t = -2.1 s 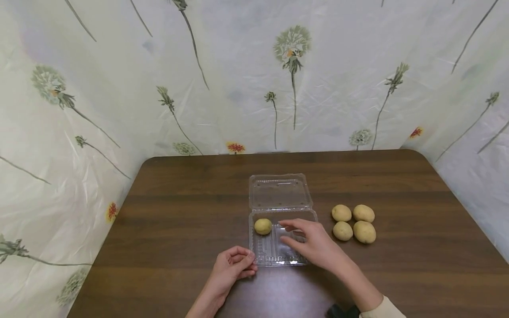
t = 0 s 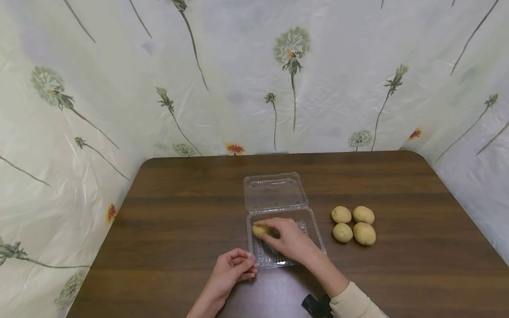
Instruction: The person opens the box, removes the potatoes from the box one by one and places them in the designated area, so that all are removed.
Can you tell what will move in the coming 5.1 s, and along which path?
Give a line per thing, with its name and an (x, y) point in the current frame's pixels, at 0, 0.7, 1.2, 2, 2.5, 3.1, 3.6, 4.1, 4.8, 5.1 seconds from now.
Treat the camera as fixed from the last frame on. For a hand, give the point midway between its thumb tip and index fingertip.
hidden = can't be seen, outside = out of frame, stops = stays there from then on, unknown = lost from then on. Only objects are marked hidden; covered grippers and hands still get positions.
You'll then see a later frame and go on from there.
small yellow potato: (261, 231) (264, 233) (271, 234) (285, 238) (301, 235) (309, 237) (315, 238) (322, 240) (332, 245) (338, 249)
right hand: (267, 227) (269, 230) (276, 230) (289, 234) (305, 231) (314, 233) (319, 235) (327, 236) (337, 240) (343, 243)

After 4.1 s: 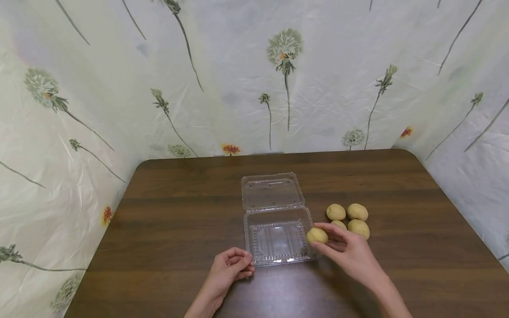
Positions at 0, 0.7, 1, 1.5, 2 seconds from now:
small yellow potato: (317, 237) (327, 242) (332, 245) (336, 249) (341, 250)
right hand: (322, 233) (332, 237) (338, 239) (341, 243) (344, 244)

